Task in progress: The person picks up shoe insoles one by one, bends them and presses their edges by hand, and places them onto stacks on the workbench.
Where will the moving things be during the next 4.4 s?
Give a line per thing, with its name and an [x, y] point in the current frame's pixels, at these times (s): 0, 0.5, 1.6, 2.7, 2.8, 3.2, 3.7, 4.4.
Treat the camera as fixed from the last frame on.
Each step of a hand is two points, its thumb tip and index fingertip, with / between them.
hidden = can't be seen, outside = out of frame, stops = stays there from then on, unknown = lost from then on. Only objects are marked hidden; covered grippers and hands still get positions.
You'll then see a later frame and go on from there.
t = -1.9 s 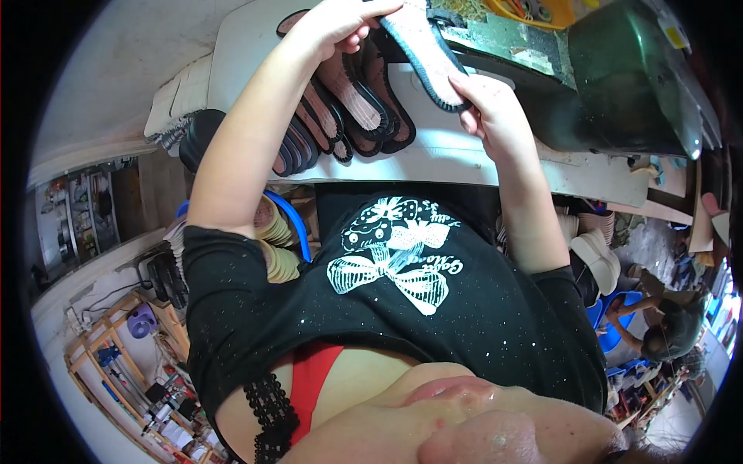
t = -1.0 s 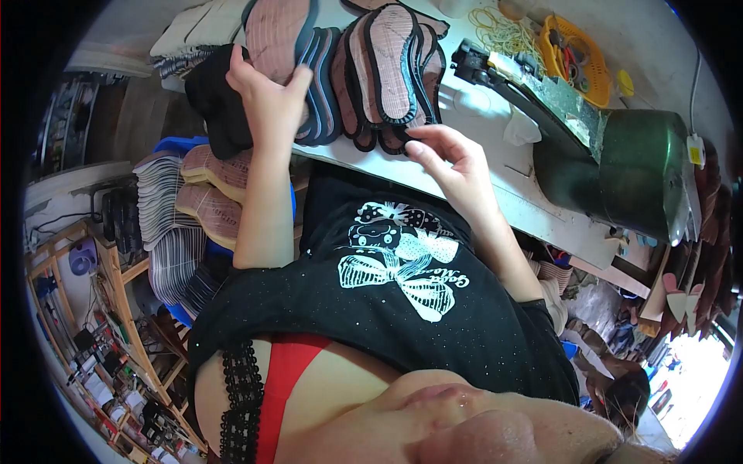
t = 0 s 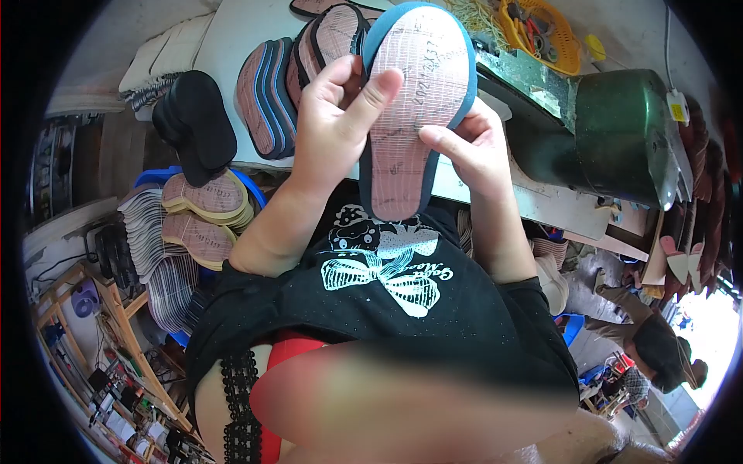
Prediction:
pink insole with black edging: [409, 116] [423, 131] [423, 101] [445, 70] [451, 66] [453, 52] [437, 28] [379, 49]
left hand: [397, 78]/[400, 69] [371, 112]/[382, 105] [433, 88]/[425, 68] [442, 19]/[428, 17] [452, 18]/[432, 18] outside [449, 25]/[445, 9] [440, 35]/[408, 29]
right hand: [422, 136]/[417, 103] [445, 152]/[434, 117] [446, 109]/[444, 106] [471, 74]/[461, 76] [484, 86]/[468, 84] [460, 84]/[442, 82] [461, 47]/[436, 47] [473, 41]/[441, 41]

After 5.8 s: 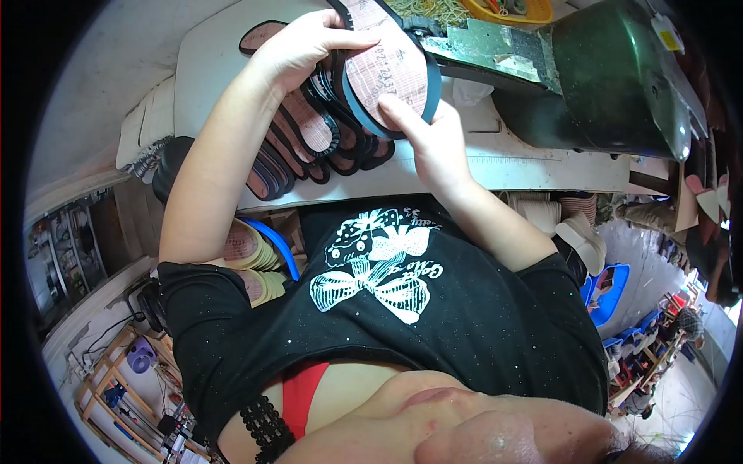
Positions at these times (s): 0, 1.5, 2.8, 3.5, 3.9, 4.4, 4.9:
pink insole with black edging: [381, 52] [325, 78] [393, 43] [284, 78] stops
pink insole with black edging: [259, 182] [259, 182] [259, 182] [184, 182] [178, 195] [406, 179] [375, 124]
left hand: [378, 39]/[369, 36] [344, 55]/[339, 53] outside/[346, 27] [214, 150]/[164, 160] [269, 134]/[175, 130] [369, 115]/[375, 95] [385, 126]/[343, 116]
right hand: [391, 100]/[380, 94] [400, 47]/[377, 51] [389, 71]/[383, 90] [321, 163]/[320, 153] [301, 193]/[290, 122] [430, 137]/[431, 97] [412, 131]/[411, 129]

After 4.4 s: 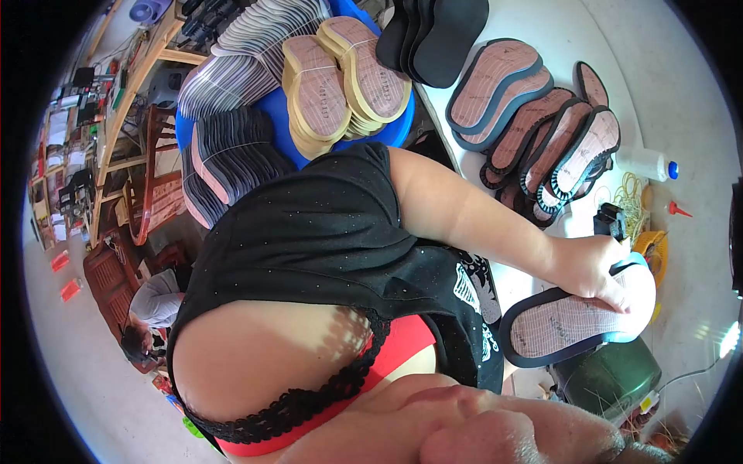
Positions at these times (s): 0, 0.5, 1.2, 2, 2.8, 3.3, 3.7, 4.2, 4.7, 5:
pink insole with black edging: [577, 319] [595, 281] [603, 260] [632, 270] [641, 236] [624, 214] [580, 275] [601, 262] [618, 253] [628, 239]
left hand: [625, 311]/[621, 288] [607, 302]/[600, 255] [631, 237]/[628, 225] [656, 250]/[655, 248] [639, 253]/[638, 227] [637, 255]/[630, 229] [630, 264]/[614, 249] [642, 242]/[632, 214] [636, 255]/[634, 241] [630, 246]/[648, 227]
right hand: [582, 306]/[599, 292] [589, 298]/[589, 296] [617, 268]/[596, 263] [613, 279]/[602, 259] [634, 267]/[621, 241] [634, 271]/[624, 247] [613, 281]/[607, 269] [606, 280]/[605, 263] [591, 266]/[582, 249] [612, 265]/[606, 250]

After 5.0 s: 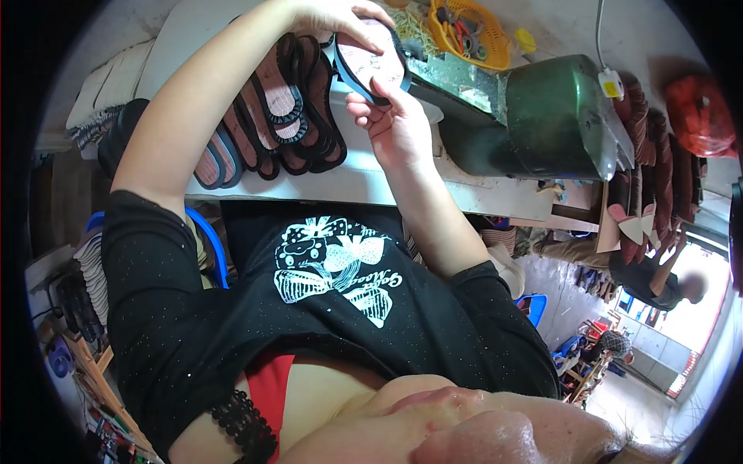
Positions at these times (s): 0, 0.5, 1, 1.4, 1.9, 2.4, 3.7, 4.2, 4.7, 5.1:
pink insole with black edging: [367, 49] [343, 39] [313, 80] [363, 110] [386, 85] hidden [258, 69] stops
pink insole with black edging: [207, 166] [207, 166] [207, 166] [207, 166] [207, 166] [207, 166] [337, 183] [336, 126] [345, 114] [363, 105]
left hand: [373, 50]/[379, 16] [367, 39]/[356, 31] [363, 54]/[330, 56] [380, 66]/[345, 81] [378, 45]/[338, 64] unknown
right hand: [379, 81]/[362, 83] [391, 59]/[373, 59] [388, 61]/[373, 64] [361, 103]/[357, 95] [405, 124]/[392, 136] unknown

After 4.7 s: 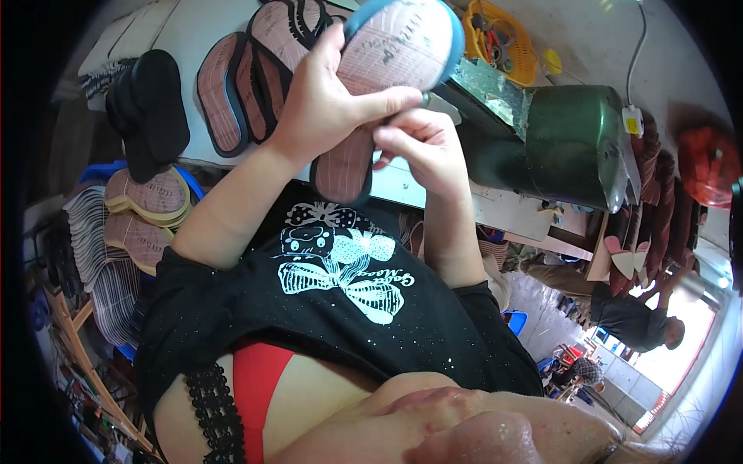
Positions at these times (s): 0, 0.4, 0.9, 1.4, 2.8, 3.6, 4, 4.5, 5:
pink insole with black edging: [374, 99] [396, 94] [413, 78] [423, 54] [345, 72] [408, 80] [413, 61] [417, 55] [416, 41]
left hand: [411, 95]/[383, 43] [388, 27]/[384, 30] [413, 22]/[384, 21] outside/[396, 8] [411, 48]/[377, 49] [415, 20]/[378, 17] [412, 53]/[398, 29] [412, 48]/[395, 30] [423, 26]/[413, 21]
right hand: [379, 134]/[370, 130] [414, 72]/[412, 92] [427, 73]/[419, 80] [424, 87]/[401, 87] [435, 54]/[410, 52] [410, 91]/[395, 87] [415, 74]/[399, 74] [412, 90]/[391, 85] [416, 67]/[395, 63]

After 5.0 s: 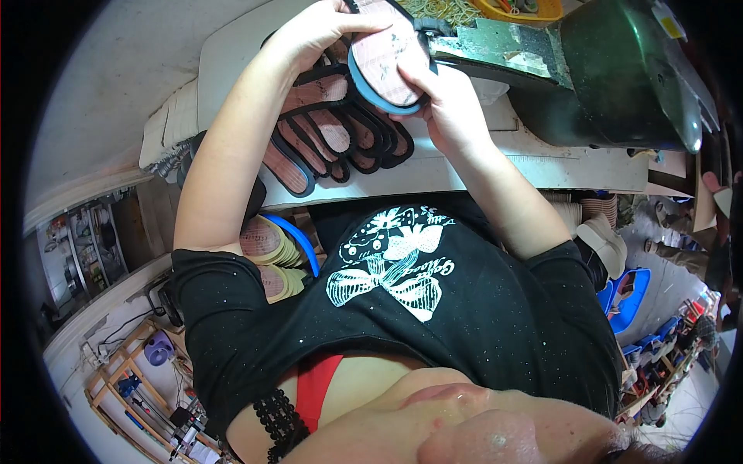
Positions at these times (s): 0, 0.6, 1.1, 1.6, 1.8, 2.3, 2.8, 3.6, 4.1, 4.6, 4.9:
pink insole with black edging: [385, 44] [384, 34] [370, 35] [356, 43] [356, 48] [378, 115] [408, 96] [307, 78] [284, 96] stops
black insole with pink underside: [247, 203] [247, 203] [247, 203] [247, 203] [247, 203] [247, 203] [247, 203] [247, 203] [207, 196] [176, 232] [288, 137]
left hand: [388, 22]/[382, 19] [379, 31]/[367, 33] [383, 32]/[373, 9] [375, 40]/[364, 29] [378, 39]/[366, 40] [402, 61]/[377, 76] [387, 50]/[371, 71] [230, 115]/[210, 109] [238, 174]/[213, 185] [211, 183]/[207, 178] [296, 198]/[277, 191]
right hand: [405, 66]/[390, 69] [401, 56]/[383, 62] [411, 43]/[389, 49] [413, 42]/[393, 45] [410, 45]/[392, 46] [402, 64]/[397, 69] [408, 84]/[407, 102] [331, 111]/[346, 96] [303, 161]/[314, 128] [313, 185]/[313, 170] [291, 147]/[285, 125]

